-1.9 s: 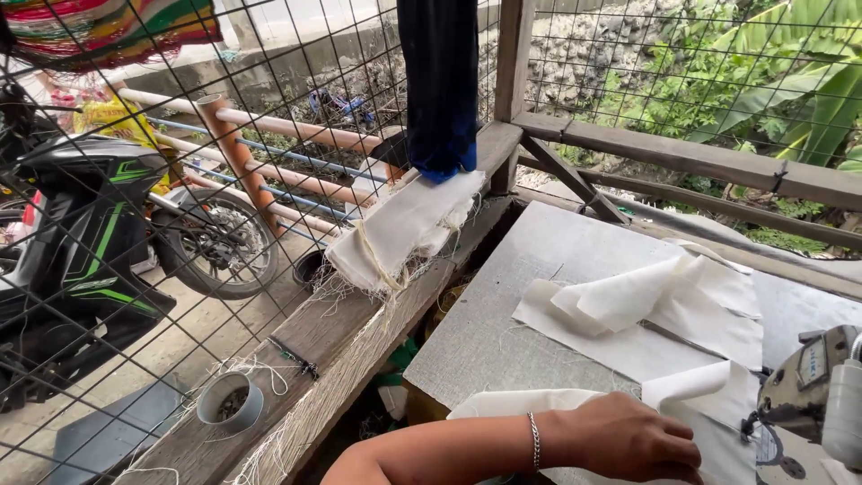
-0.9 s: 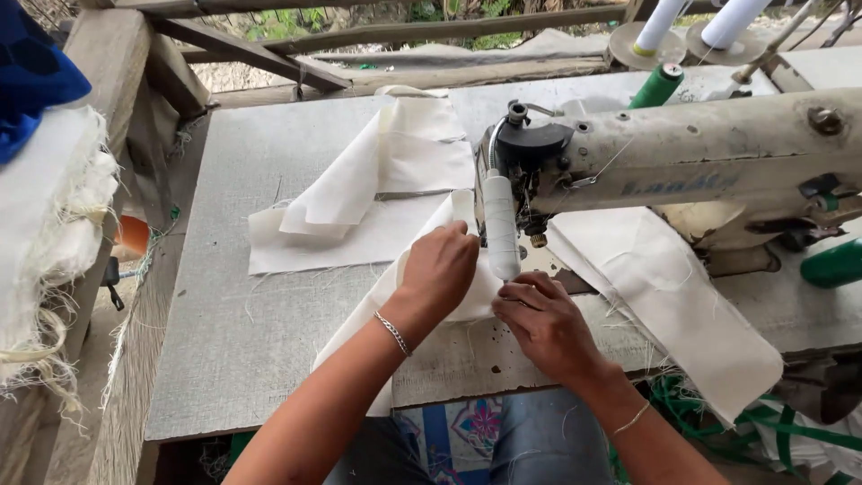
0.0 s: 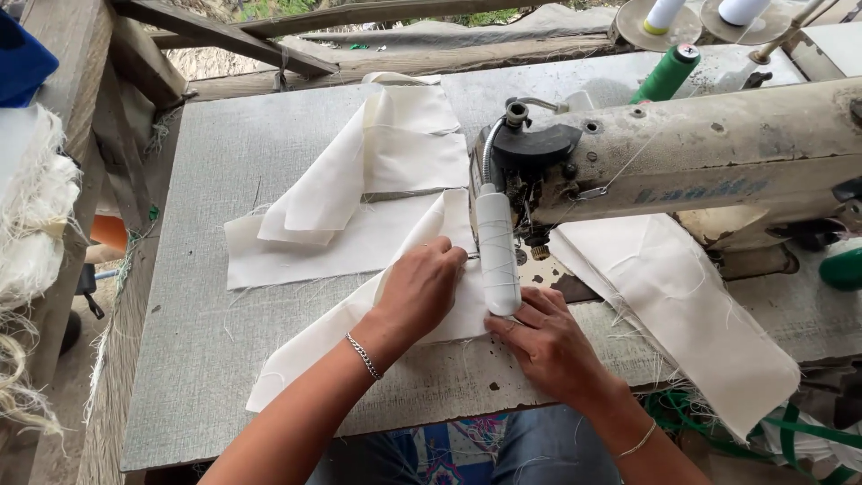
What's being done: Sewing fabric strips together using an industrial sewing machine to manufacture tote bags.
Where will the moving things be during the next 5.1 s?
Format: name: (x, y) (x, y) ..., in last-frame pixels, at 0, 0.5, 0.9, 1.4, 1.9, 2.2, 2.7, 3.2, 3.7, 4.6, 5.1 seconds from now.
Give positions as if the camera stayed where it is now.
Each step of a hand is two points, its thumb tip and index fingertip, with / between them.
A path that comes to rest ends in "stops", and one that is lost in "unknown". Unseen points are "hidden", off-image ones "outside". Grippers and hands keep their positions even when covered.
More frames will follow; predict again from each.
cream fabric strip with rounded end: (361, 313) (366, 306) (364, 303) (367, 296) (362, 291) (362, 299) (366, 310) (354, 300) (345, 267) (346, 249) (331, 247)
left hand: (453, 262)/(449, 276) (451, 261)/(466, 268) (451, 259)/(472, 262) (445, 257)/(447, 275) (444, 255)/(451, 270) (461, 273)/(454, 286) (476, 329)/(477, 330) (467, 327)/(481, 314) (467, 298)/(470, 288) (462, 275)/(471, 261) (451, 259)/(455, 242)
right hand: (496, 332)/(486, 320) (536, 318)/(524, 299) (702, 267)/(770, 230) (719, 263)/(768, 238) (745, 259)/(741, 261) (733, 271)/(758, 240) (494, 336)/(496, 322) (490, 335)/(488, 306) (702, 262)/(768, 229) (726, 252)/(745, 253) (713, 260)/(777, 234)

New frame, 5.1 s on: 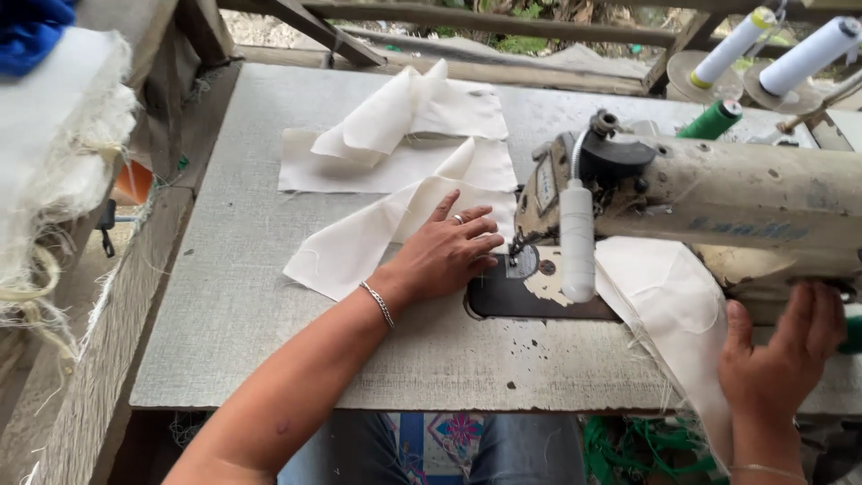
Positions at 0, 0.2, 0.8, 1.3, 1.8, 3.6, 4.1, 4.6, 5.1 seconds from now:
cream fabric strip with rounded end: (391, 224) (383, 231) (434, 224) (427, 226) (428, 212) (411, 220) stops
left hand: (491, 260)/(497, 244) (450, 223)/(449, 196) (421, 208)/(419, 219) (427, 214)/(415, 210) (406, 184)/(400, 165) unknown
right hand: (738, 303)/(804, 288) (752, 302)/(797, 310) (677, 335)/(704, 299) (679, 335)/(699, 301) (679, 312)/(684, 312) unknown

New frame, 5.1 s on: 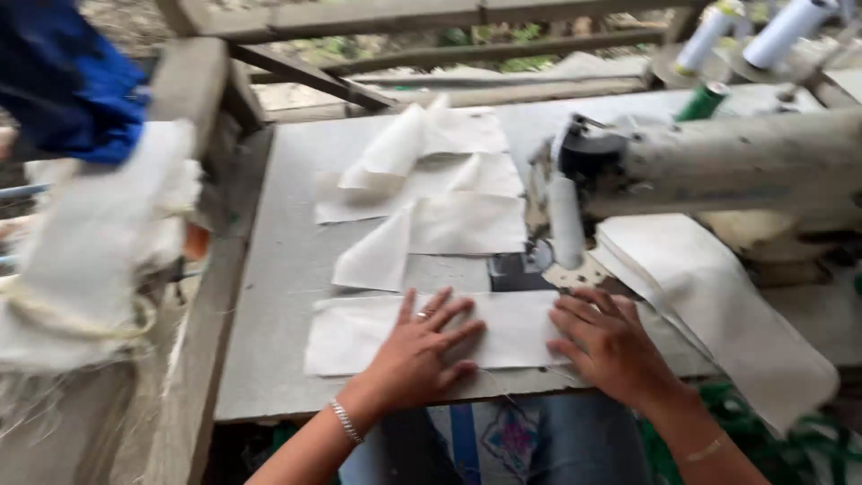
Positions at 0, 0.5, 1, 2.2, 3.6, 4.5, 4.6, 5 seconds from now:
white rectangular fabric strip: (438, 333) (424, 297) (436, 291) (434, 298) (377, 285) stops
cream fabric strip with rounded end: (94, 242) (94, 242) (94, 242) (205, 188) (433, 291) (425, 297) (424, 297) (421, 291)
left hand: (476, 368)/(483, 324) (469, 321)/(473, 282) (248, 212)/(220, 202) (194, 172)/(132, 186) (514, 262)/(517, 250) (519, 271)/(522, 268) (519, 271)/(522, 267) (520, 264)/(522, 260)
right hand: (553, 345)/(551, 315) (534, 297)/(540, 267) (547, 292)/(545, 266) (552, 293)/(560, 273) (559, 302)/(550, 288) (559, 313)/(543, 312) (559, 313)/(542, 310) (742, 248)/(748, 235)

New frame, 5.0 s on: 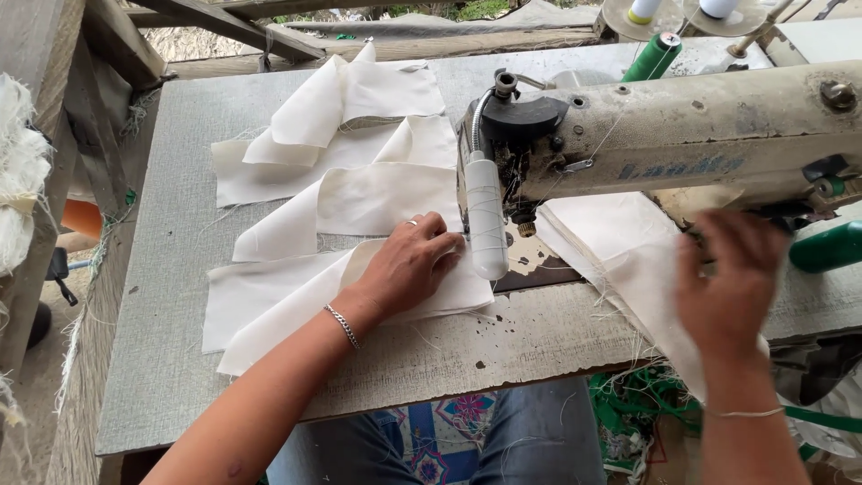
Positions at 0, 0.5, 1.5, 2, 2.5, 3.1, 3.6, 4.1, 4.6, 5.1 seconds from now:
white rectangular fabric strip: (267, 294) (272, 284) (272, 281) (264, 291) (255, 296) (258, 293) (267, 254) (268, 237) (263, 230) (260, 228)
cream fabric strip with rounded end: (343, 290) (342, 285) (342, 281) (343, 288) (339, 287) (343, 289) (339, 250) (339, 232) stops
left hand: (456, 253)/(458, 249) (456, 252)/(461, 247) (470, 277)/(466, 258) (473, 306)/(469, 300) (464, 295)/(467, 300) (438, 311)/(471, 304) (436, 259)/(468, 258) (414, 247)/(459, 246) (423, 241)/(456, 247) (422, 237)/(456, 242)
right hand: (688, 233)/(695, 218) (716, 238)/(744, 218) (738, 246)/(745, 218) (486, 304)/(473, 291) (484, 295)/(485, 297) (685, 234)/(740, 202) (677, 240)/(720, 225) (683, 239)/(710, 247) stops

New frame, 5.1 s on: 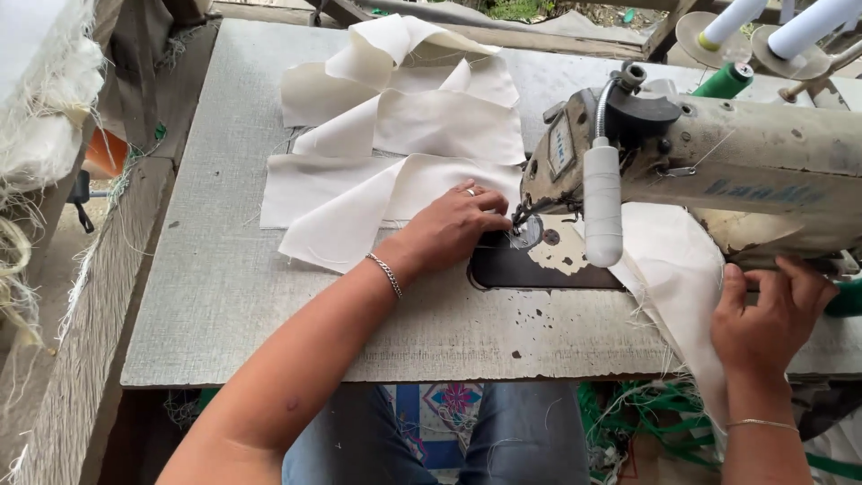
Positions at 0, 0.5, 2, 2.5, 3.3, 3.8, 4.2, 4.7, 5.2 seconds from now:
white rectangular fabric strip: (321, 186) (381, 197) stops
cream fabric strip with rounded end: (391, 199) (401, 189) (489, 235) (487, 221) (497, 239) stops
cream fabric strip with rounded end: (38, 81) (38, 81) (38, 81) (38, 81) (38, 81) (38, 81) outside outside (240, 169)
left hand: (476, 223)/(509, 234) (357, 177)/(365, 161) (500, 308)/(519, 274) (518, 289)/(508, 245) (391, 285)/(396, 276) outside (1, 147)/outside outside (251, 202)/(229, 261)
right hand: (735, 265)/(750, 282) (736, 265)/(752, 273) (528, 305)/(518, 281) (523, 284)/(524, 249) (686, 315)/(690, 316) (680, 311)/(684, 309) (674, 329)/(683, 324) (680, 329)/(682, 320) (570, 403)/(637, 340)

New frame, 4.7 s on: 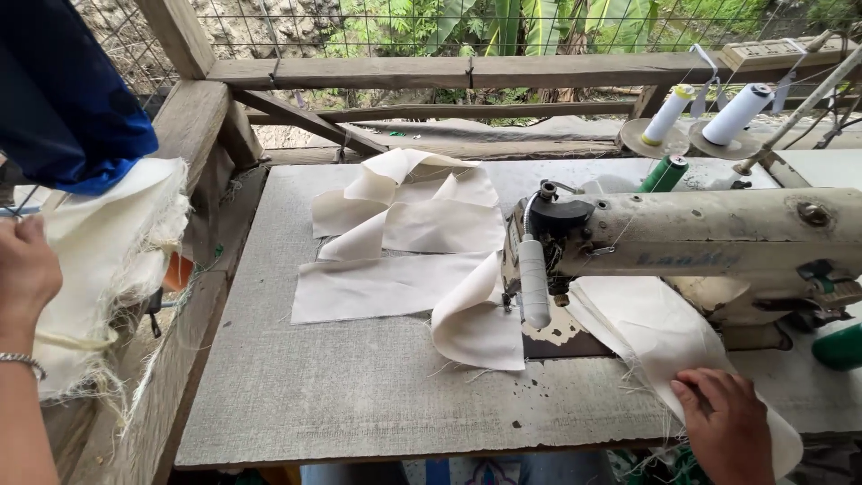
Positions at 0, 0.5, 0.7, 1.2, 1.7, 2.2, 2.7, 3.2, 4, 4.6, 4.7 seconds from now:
cream fabric strip with rounded end: (474, 317) (474, 317) (474, 317) (474, 317) (474, 317) (474, 317) (474, 317) (484, 266) stops
cream fabric strip with rounded end: (94, 236) (278, 274) (378, 475) (404, 391) (405, 337) (395, 329) (399, 325) (398, 342) (398, 338) stops
left hand: (32, 210)/(34, 245) (285, 293)/(269, 335) outside/(433, 482) (474, 400)/(482, 360) (484, 318)/(489, 323) (486, 309)/(486, 314) (475, 308)/(477, 315) (473, 313)/(474, 323) (483, 304)/(486, 307) (498, 306)/(500, 302) (481, 316)/(481, 317)
right hand: (678, 387)/(680, 379) (550, 450)/(592, 385) outside/(466, 454) (498, 417)/(520, 436) (517, 369)/(531, 350) (520, 371)/(516, 360) (515, 367)/(515, 352) (519, 373)/(520, 358) (520, 369)/(520, 357) (525, 374)/(519, 355) (618, 357)/(617, 342)

